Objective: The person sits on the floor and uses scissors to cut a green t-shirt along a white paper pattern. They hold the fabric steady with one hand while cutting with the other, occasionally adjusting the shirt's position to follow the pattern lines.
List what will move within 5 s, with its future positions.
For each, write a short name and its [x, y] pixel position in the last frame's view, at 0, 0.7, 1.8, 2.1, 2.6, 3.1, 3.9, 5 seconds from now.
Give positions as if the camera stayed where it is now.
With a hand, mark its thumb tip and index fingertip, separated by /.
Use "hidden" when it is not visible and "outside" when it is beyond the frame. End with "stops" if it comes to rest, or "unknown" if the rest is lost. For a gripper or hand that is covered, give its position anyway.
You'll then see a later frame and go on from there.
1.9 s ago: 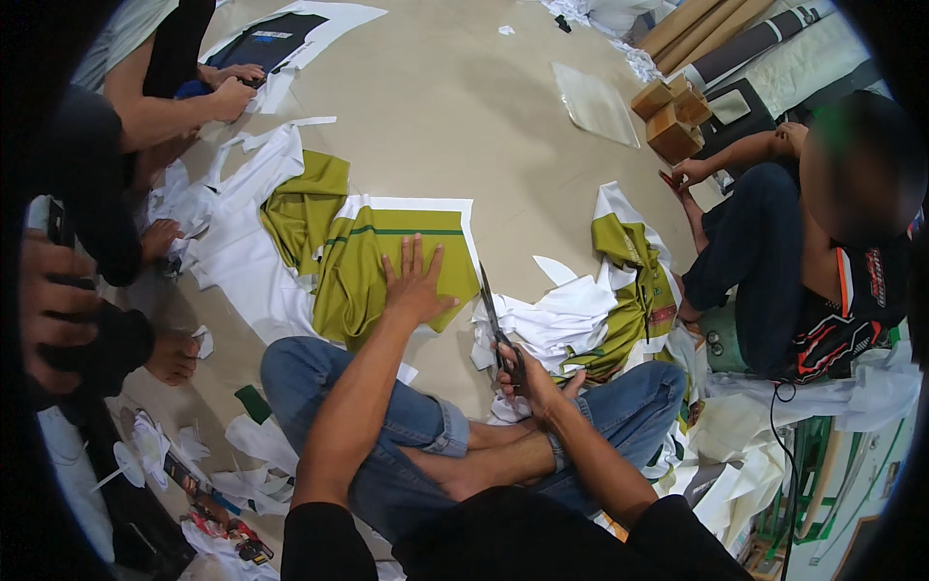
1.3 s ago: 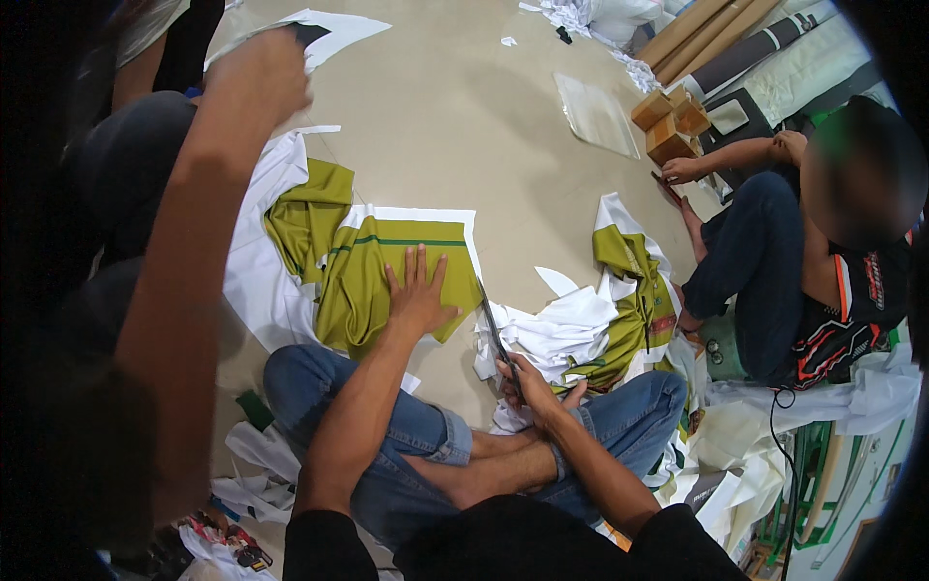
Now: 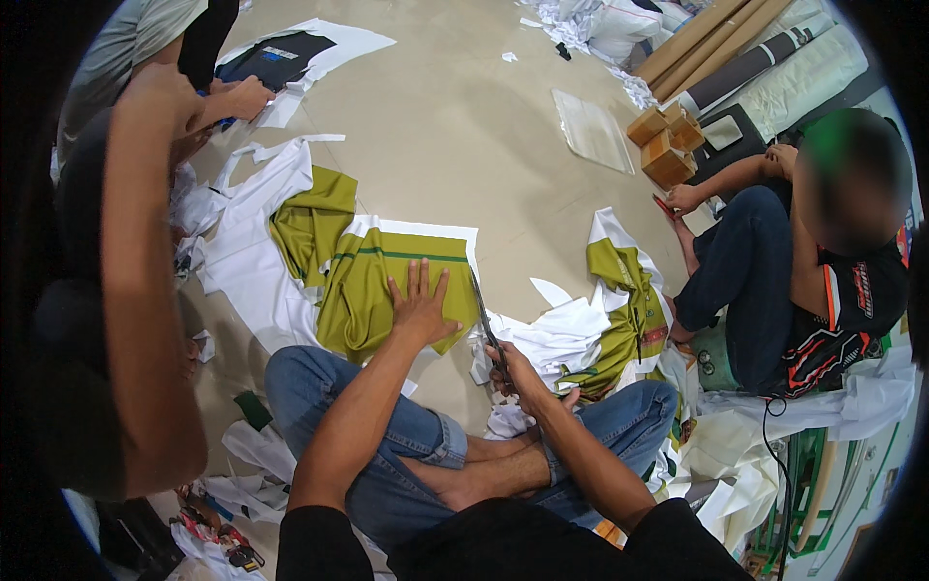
black tailor scissors: [491, 337] [488, 327] [469, 320] [462, 310] [461, 302] [470, 286] [570, 335] [492, 379]
olive sleeve panel with green stripe: hidden hidden [394, 291] [388, 290] [389, 284] [390, 287] [479, 306] [402, 243]
right hand: [487, 349]/[488, 349] [485, 335]/[483, 339] [471, 319]/[465, 331] [460, 314]/[460, 338] [459, 301]/[454, 318] [466, 294]/[462, 304] [570, 326]/[560, 334] [501, 383]/[487, 398]

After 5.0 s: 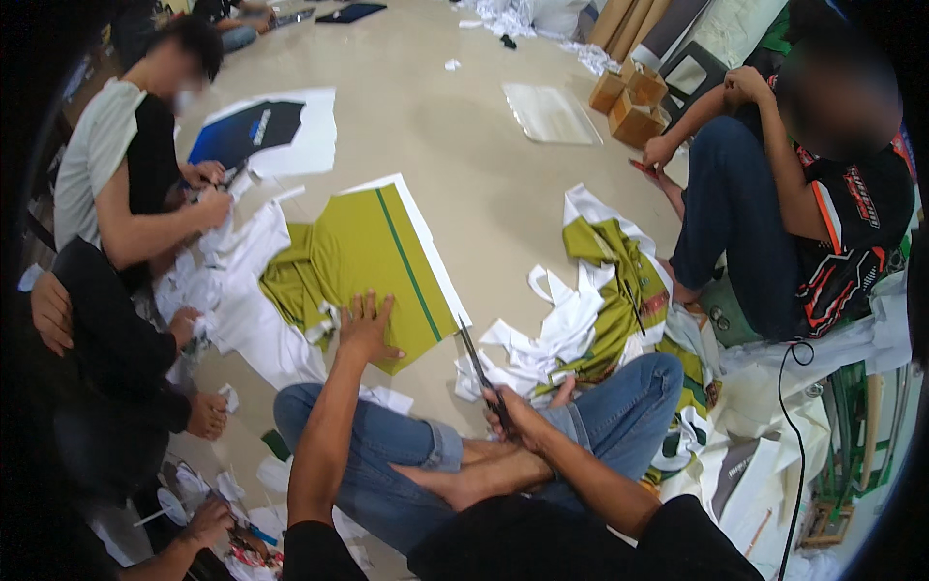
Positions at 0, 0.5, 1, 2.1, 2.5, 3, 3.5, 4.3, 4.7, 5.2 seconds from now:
black tailor scissors: [485, 382] [487, 383] [488, 382] [477, 360] [475, 355] [472, 349] [470, 346] [465, 329] [459, 317] [456, 307]
olive sleeve panel with green stripe: [380, 273] hidden hidden [384, 284] [387, 286] [390, 287] [392, 292] [394, 297] stops
right hand: [493, 385]/[484, 401] [485, 395]/[487, 396] [485, 392]/[487, 393] [477, 374]/[480, 375] [473, 369]/[477, 368] [472, 362]/[474, 360] [467, 355]/[470, 357] [462, 334]/[465, 342] [457, 321]/[460, 334] [453, 310]/[462, 326]

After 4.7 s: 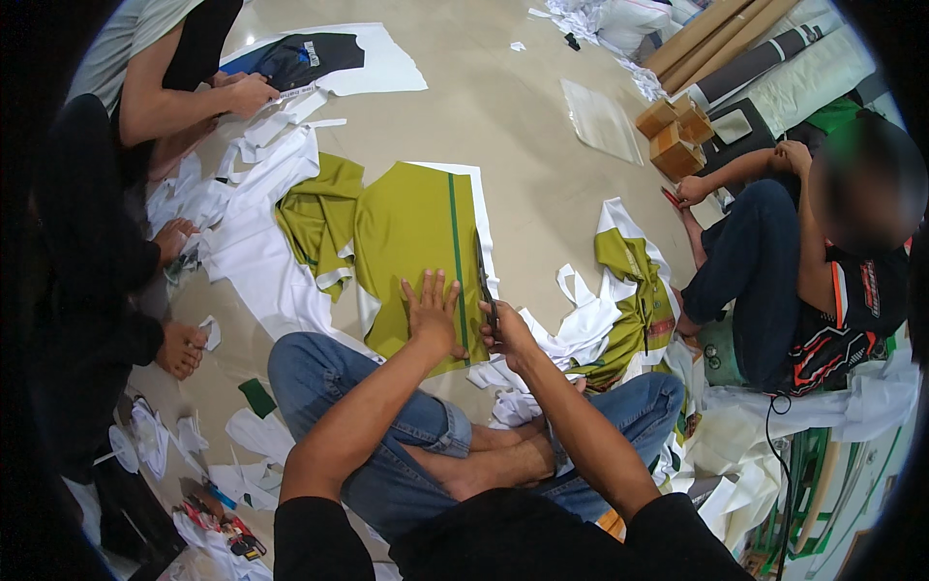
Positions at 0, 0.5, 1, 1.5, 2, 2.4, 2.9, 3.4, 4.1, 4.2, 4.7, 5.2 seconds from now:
black tailor scissors: [486, 295] [485, 284] [487, 266] [488, 252] [485, 242] [486, 233] [485, 227] [502, 245] [525, 353] [518, 365] [505, 353] [511, 347]
right hand: [485, 298]/[481, 312] [483, 286]/[486, 304] [482, 273]/[484, 289] [482, 259]/[484, 274] [481, 246]/[481, 261] [481, 235]/[485, 252] [481, 229]/[483, 245] [501, 253]/[499, 263] [533, 361]/[524, 358] [528, 369]/[517, 364] [516, 363]/[498, 373] [516, 352]/[506, 357]

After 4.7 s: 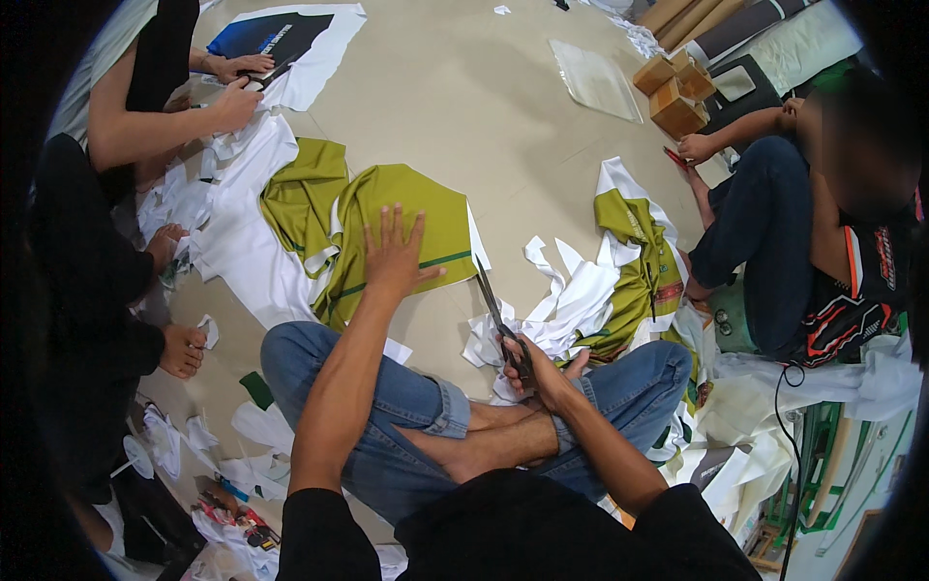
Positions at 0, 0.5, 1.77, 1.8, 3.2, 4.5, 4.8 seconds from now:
black tailor scissors: [502, 327] [508, 320] [497, 340] [497, 340] [485, 307] [479, 267] [502, 283]
right hand: [514, 337]/[497, 347] [513, 325]/[504, 330] [494, 349]/[493, 346] [491, 350]/[491, 347] [479, 311]/[480, 316] [479, 281]/[470, 282] [502, 297]/[503, 299]

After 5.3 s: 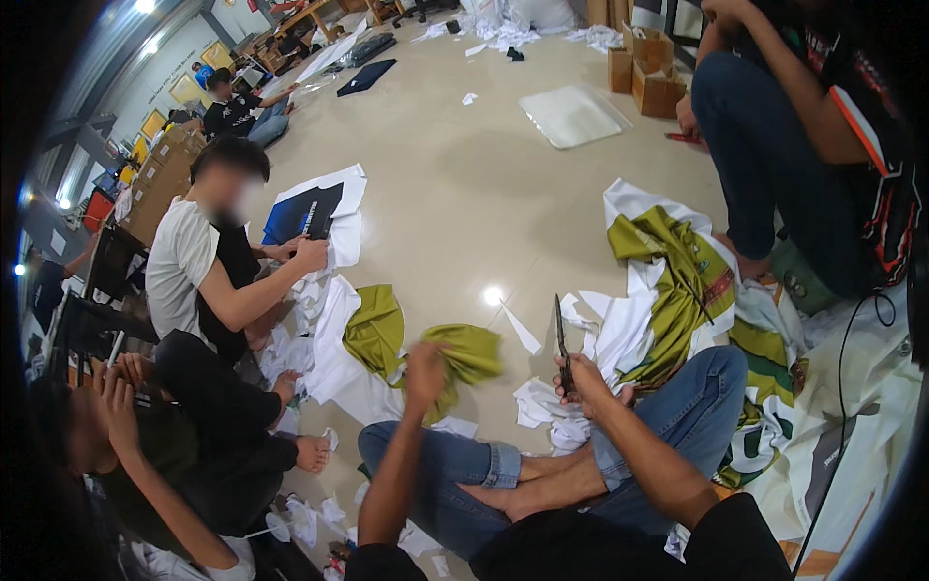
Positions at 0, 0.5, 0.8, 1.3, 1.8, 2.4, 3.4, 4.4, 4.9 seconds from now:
black tailor scissors: [563, 354] [554, 337] [549, 349] [553, 342] [544, 342] [546, 314] [609, 369] [687, 316] [669, 326]
olive printed shirt panel with red band: [671, 276] [671, 276] [671, 276] [671, 276] [671, 276] [669, 273] [552, 240] [565, 259] [559, 262]
thin black strip: [698, 298] [698, 298] [698, 298] [698, 298] [698, 298] [698, 298] [698, 298] [698, 298] [615, 237]
left hand: [440, 354]/[447, 342] [608, 365]/[616, 329] outside/[857, 515] [822, 495]/[824, 510] [817, 410]/[822, 421] [659, 288]/[655, 263] [566, 345]/[542, 315] [607, 385]/[598, 381] [602, 249]/[596, 233]
right hand: [567, 356]/[567, 358] [544, 362]/[548, 362] [543, 361]/[551, 358] [544, 356]/[549, 356] [538, 359]/[542, 357] [525, 365]/[525, 361] [601, 370]/[589, 376] [696, 315]/[682, 321] [665, 328]/[655, 330]

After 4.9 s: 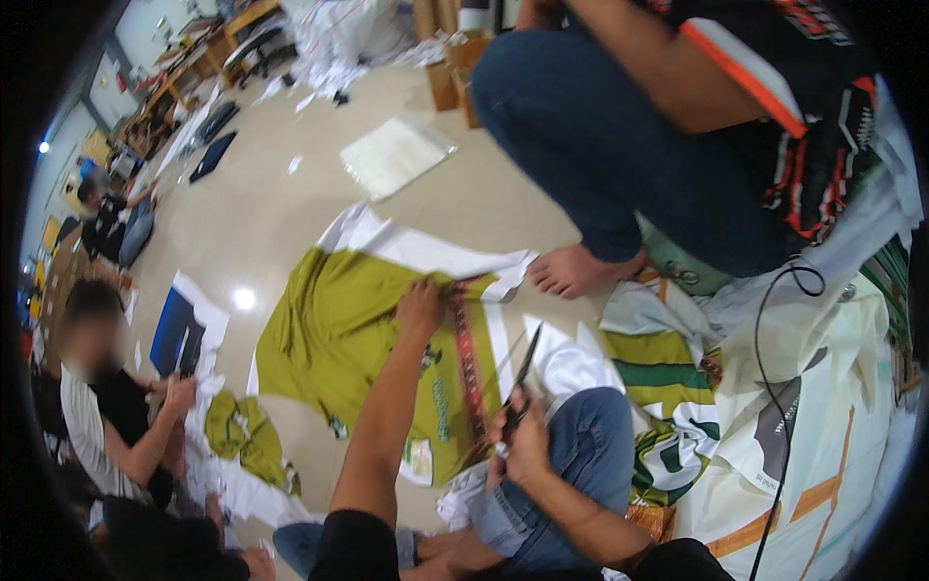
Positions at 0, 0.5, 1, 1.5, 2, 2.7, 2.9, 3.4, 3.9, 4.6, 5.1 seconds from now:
black tailor scissors: [520, 386] [448, 425] [463, 414] [447, 425] [447, 421] [440, 411] [436, 414] [427, 438] [426, 491] [429, 472] [439, 468]
olive printed shirt panel with red band: [389, 341] [377, 335] [377, 335] [357, 389] [357, 422] [375, 412] [357, 389] [291, 357] [279, 398] [274, 423] [281, 419]
thin black strip: [453, 285] [538, 317] hidden hidden hidden hidden hidden hidden hidden hidden hidden
left hand: [439, 305]/[428, 290] [514, 329]/[518, 315] [416, 322]/[391, 297] [404, 427]/[348, 400] [426, 485]/[383, 448] [430, 383]/[414, 347] [325, 332]/[297, 326] [355, 412]/[319, 372] [349, 433]/[322, 408] [383, 436]/[351, 407] [398, 437]/[371, 405]
right hand: [512, 393]/[506, 393] [445, 426]/[441, 421] [462, 421]/[446, 433] [458, 417]/[442, 427] [457, 415]/[441, 423] [461, 425]/[437, 422] [458, 427]/[435, 424] [439, 441]/[432, 448] [427, 497]/[434, 499] [430, 481]/[449, 497] [437, 478]/[450, 480]

